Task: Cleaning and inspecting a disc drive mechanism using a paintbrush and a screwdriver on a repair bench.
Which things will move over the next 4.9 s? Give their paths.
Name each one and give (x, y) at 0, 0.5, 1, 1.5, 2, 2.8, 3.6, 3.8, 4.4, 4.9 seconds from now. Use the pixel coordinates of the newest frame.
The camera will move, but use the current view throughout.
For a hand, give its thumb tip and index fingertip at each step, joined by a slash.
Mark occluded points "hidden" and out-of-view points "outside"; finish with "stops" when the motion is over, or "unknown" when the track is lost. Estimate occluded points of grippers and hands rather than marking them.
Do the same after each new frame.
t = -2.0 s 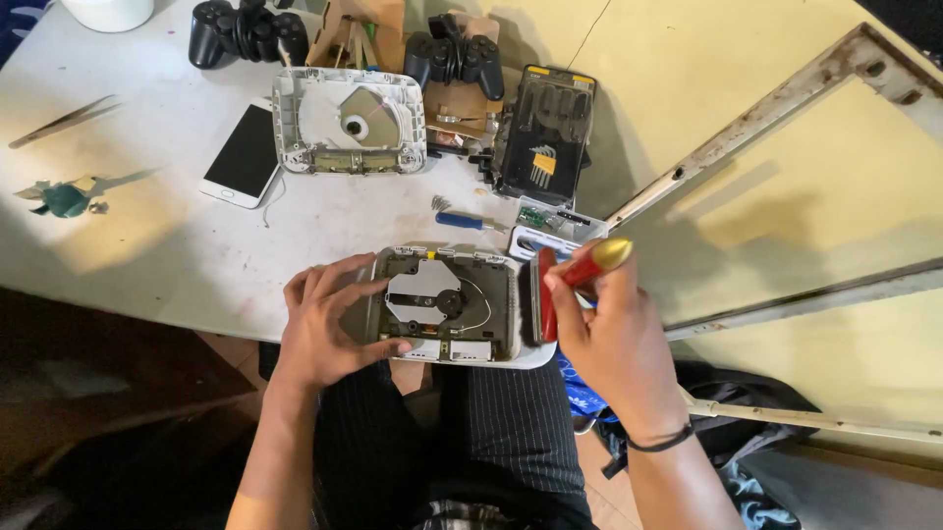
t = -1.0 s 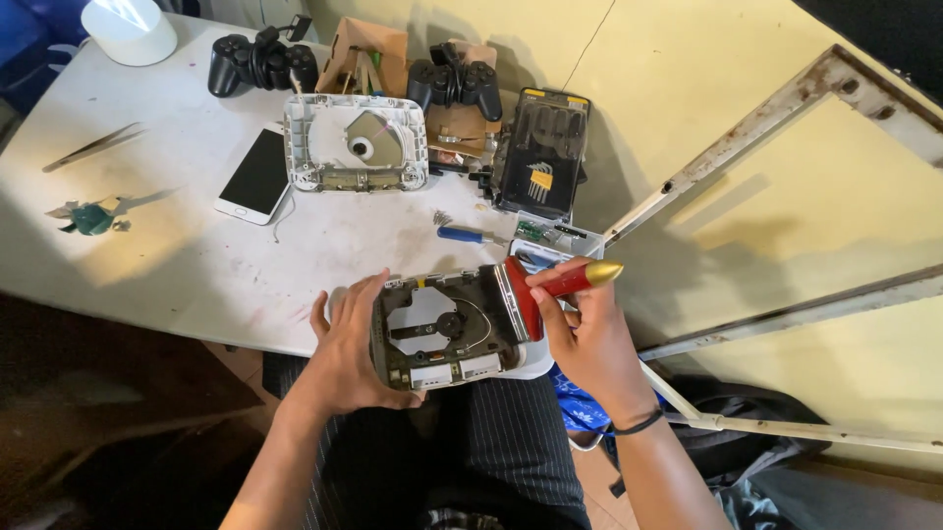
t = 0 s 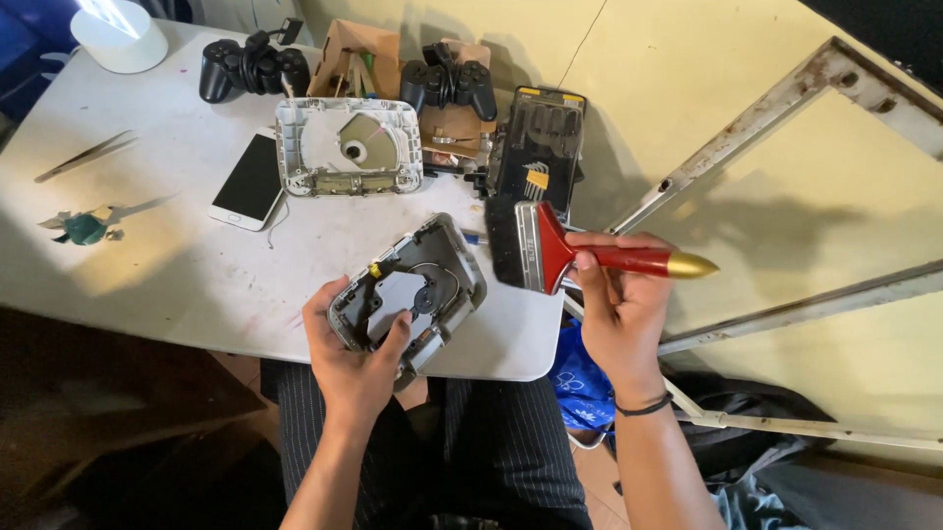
red-handled paintbrush: (578, 253) (544, 299) (564, 281) (549, 262) (537, 261) (515, 261) (498, 257) (514, 257) (502, 249) (494, 252)
open white drive chassis with dark interior: (410, 299) (422, 303) (435, 310) (444, 310) (436, 309) (436, 307) (409, 300) (408, 300) (398, 292) (400, 298)
left hand: (405, 318)/(342, 282) (422, 344)/(371, 327) (435, 352)/(389, 344) (439, 352)/(401, 347) (439, 352)/(397, 347) (435, 349)/(406, 345) (408, 344)/(368, 333) (408, 342)/(361, 336) (397, 339)/(343, 327) (399, 338)/(344, 328)
right hand: (589, 255)/(621, 239) (538, 307)/(556, 295) (569, 272)/(584, 246) (540, 255)/(554, 233) (535, 252)/(537, 241) (505, 254)/(516, 240) (497, 254)/(506, 251) (522, 259)/(518, 253) (515, 257)/(505, 240) (499, 260)/(489, 245)

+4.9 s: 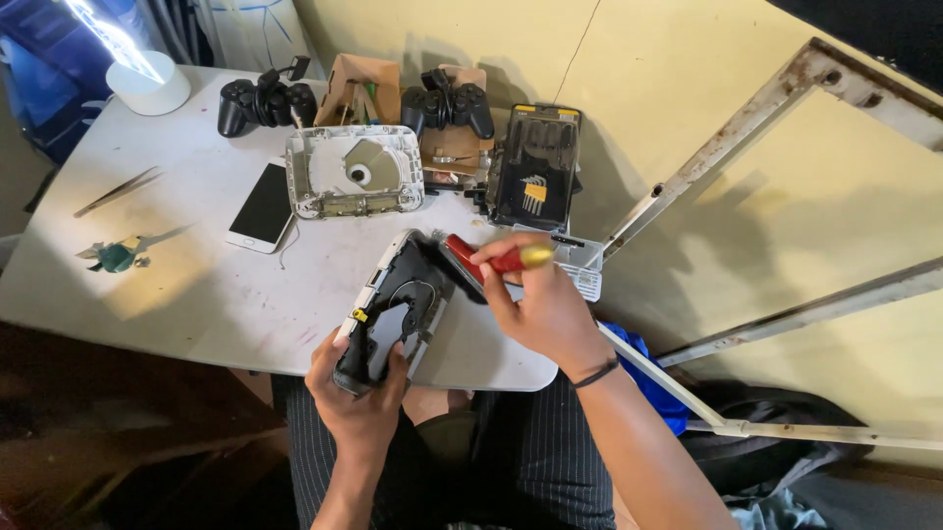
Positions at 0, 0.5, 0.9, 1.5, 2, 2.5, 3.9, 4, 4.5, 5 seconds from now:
red-handled paintbrush: (482, 265) (494, 271) (494, 268) (494, 256) (491, 259) (503, 262) (503, 326) (490, 329) (481, 352) (476, 370)
open white drive chassis with dark interior: (395, 312) (410, 313) (407, 312) (397, 311) (400, 311) (399, 311) (383, 313) (381, 313) (368, 312) (364, 330)
left hand: (396, 351)/(340, 342) (411, 354)/(372, 350) (407, 353)/(366, 346) (401, 354)/(352, 347) (403, 351)/(356, 345) (397, 353)/(351, 343) (387, 356)/(335, 355) (386, 355)/(335, 355) (364, 358)/(323, 358) (356, 349)/(334, 351)
right hand: (486, 272)/(477, 258) (488, 248)/(505, 231) (487, 244)/(502, 230) (492, 230)/(512, 216) (485, 236)/(505, 225) (505, 234)/(523, 235) (520, 322)/(543, 315) (503, 329)/(528, 320) (494, 342)/(515, 333) (491, 358)/(507, 345)

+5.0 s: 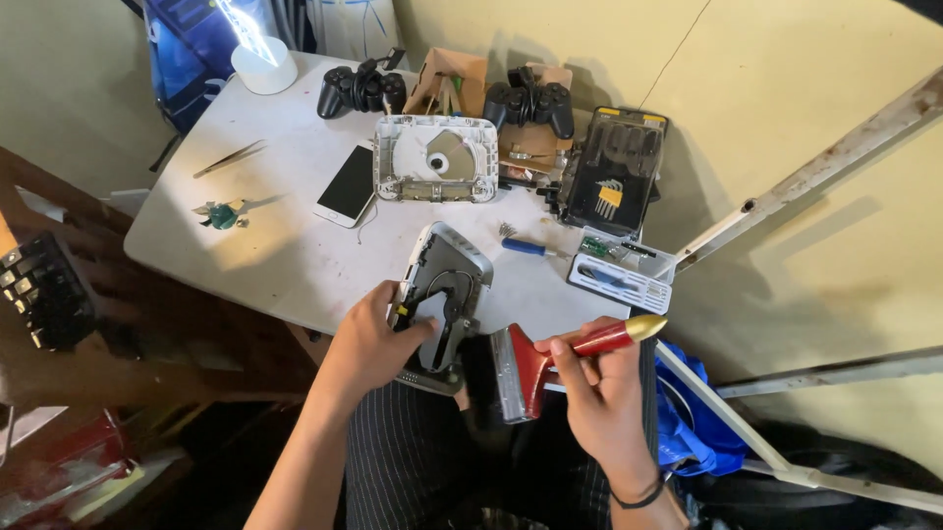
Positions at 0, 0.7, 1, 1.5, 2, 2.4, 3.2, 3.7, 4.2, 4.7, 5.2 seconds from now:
red-handled paintbrush: (545, 358) (519, 405) (503, 408) (520, 399) (530, 384) (517, 396) (511, 377) (520, 368) (529, 373) (519, 367) (539, 369)
left hand: (432, 323)/(412, 322) (434, 316)/(414, 327) (442, 320)/(406, 314) (440, 318)/(401, 309) (441, 314)/(402, 305) (446, 314)/(408, 306) stops
right hand: (562, 348)/(579, 338) (541, 418)/(564, 415) (515, 423)/(531, 419) (533, 416)/(551, 412) (553, 397)/(577, 391) (522, 414)/(541, 407) (511, 394)/(531, 382) (522, 366)/(514, 362) (534, 373)/(527, 368) (520, 362)/(532, 351) (553, 354)/(575, 344)

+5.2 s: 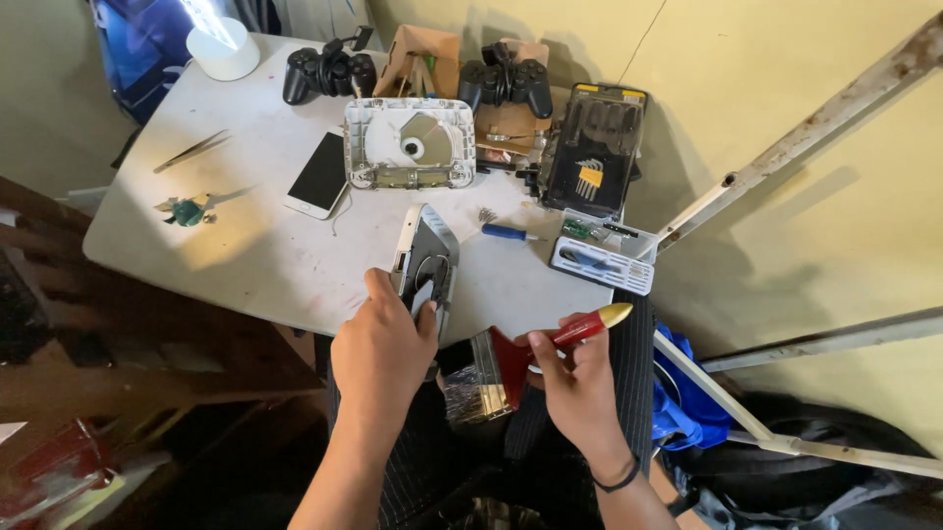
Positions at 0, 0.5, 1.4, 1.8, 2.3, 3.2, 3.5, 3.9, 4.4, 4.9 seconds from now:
red-handled paintbrush: (522, 356) (516, 361) (536, 251) (564, 225) (518, 215) (524, 211) (520, 212) (499, 196) (485, 222) (507, 250)
right hand: (536, 341)/(558, 330) (529, 352)/(549, 338) (554, 230)/(573, 232) (578, 207)/(597, 195) (513, 178)/(519, 170) (517, 182)/(525, 177) (509, 185)/(521, 183) (501, 188)/(491, 203) (502, 229)/(499, 229) (507, 305)/(541, 322)

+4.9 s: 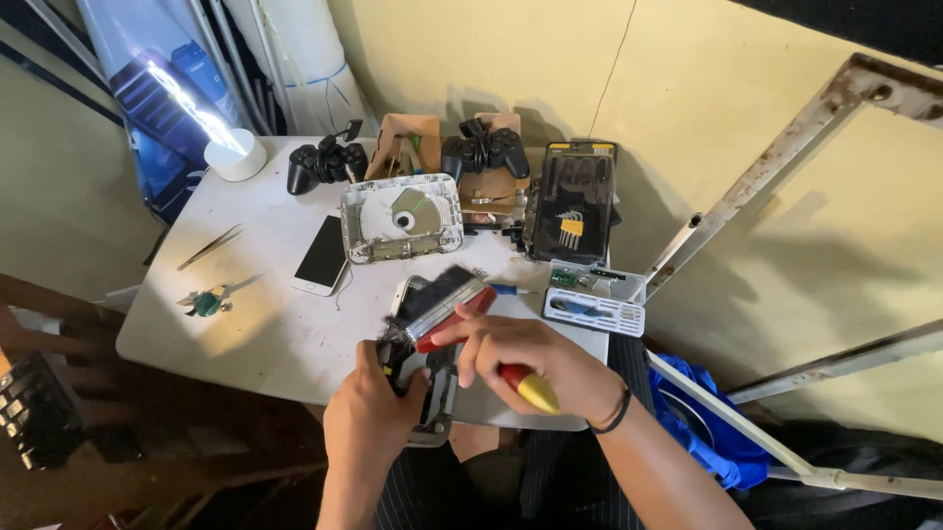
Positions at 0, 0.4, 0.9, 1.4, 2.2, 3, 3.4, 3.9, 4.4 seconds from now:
red-handled paintbrush: (469, 327) (477, 319) (482, 319) (498, 333) (528, 376) (539, 370) (544, 355) (559, 357) (503, 395)
open white drive chassis with dark interior: (420, 359) (423, 360) (427, 362) (438, 347) (431, 356) (438, 366) (440, 363) (446, 363) (436, 396)
left hand: (424, 374)/(382, 373) (428, 374)/(388, 368) (430, 375)/(392, 366) (442, 380)/(410, 365) (428, 397)/(405, 355) (448, 403)/(379, 396) (453, 401)/(385, 393) (457, 403)/(395, 390) (454, 403)/(399, 385)
right hand: (475, 379)/(506, 393) (483, 380)/(522, 394) (484, 366)/(520, 384) (502, 373)/(544, 386) (554, 399)/(548, 353) (564, 391)/(588, 394) (570, 378)/(595, 380) (583, 385)/(612, 386) (532, 429)/(543, 433)

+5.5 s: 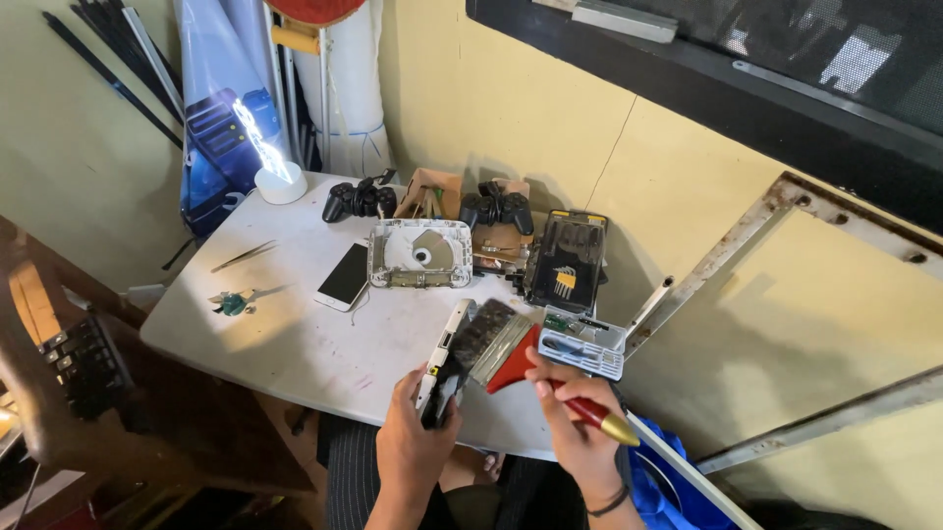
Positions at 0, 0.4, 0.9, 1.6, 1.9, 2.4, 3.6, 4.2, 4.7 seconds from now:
red-handled paintbrush: (530, 370) (518, 386) (506, 386) (541, 330) (524, 309) (513, 314) (513, 364) (526, 359) (600, 400)
open white drive chassis with dark interior: (446, 362) (443, 361) (444, 357) (450, 354) (449, 352) (453, 351) (379, 349) stops
left hand: (451, 406)/(418, 368) (449, 410)/(399, 371) (454, 410)/(402, 371) (454, 395)/(405, 363) (454, 393)/(406, 360) (456, 393)/(412, 356) (382, 377)/(327, 357) stops
right hand: (543, 393)/(552, 394) (533, 405)/(545, 402) (524, 405)/(536, 399) (554, 322)/(557, 327) (520, 300)/(537, 299) (487, 292)/(520, 293) (520, 361)/(522, 356) (534, 363)/(549, 353) (611, 412)/(622, 403)

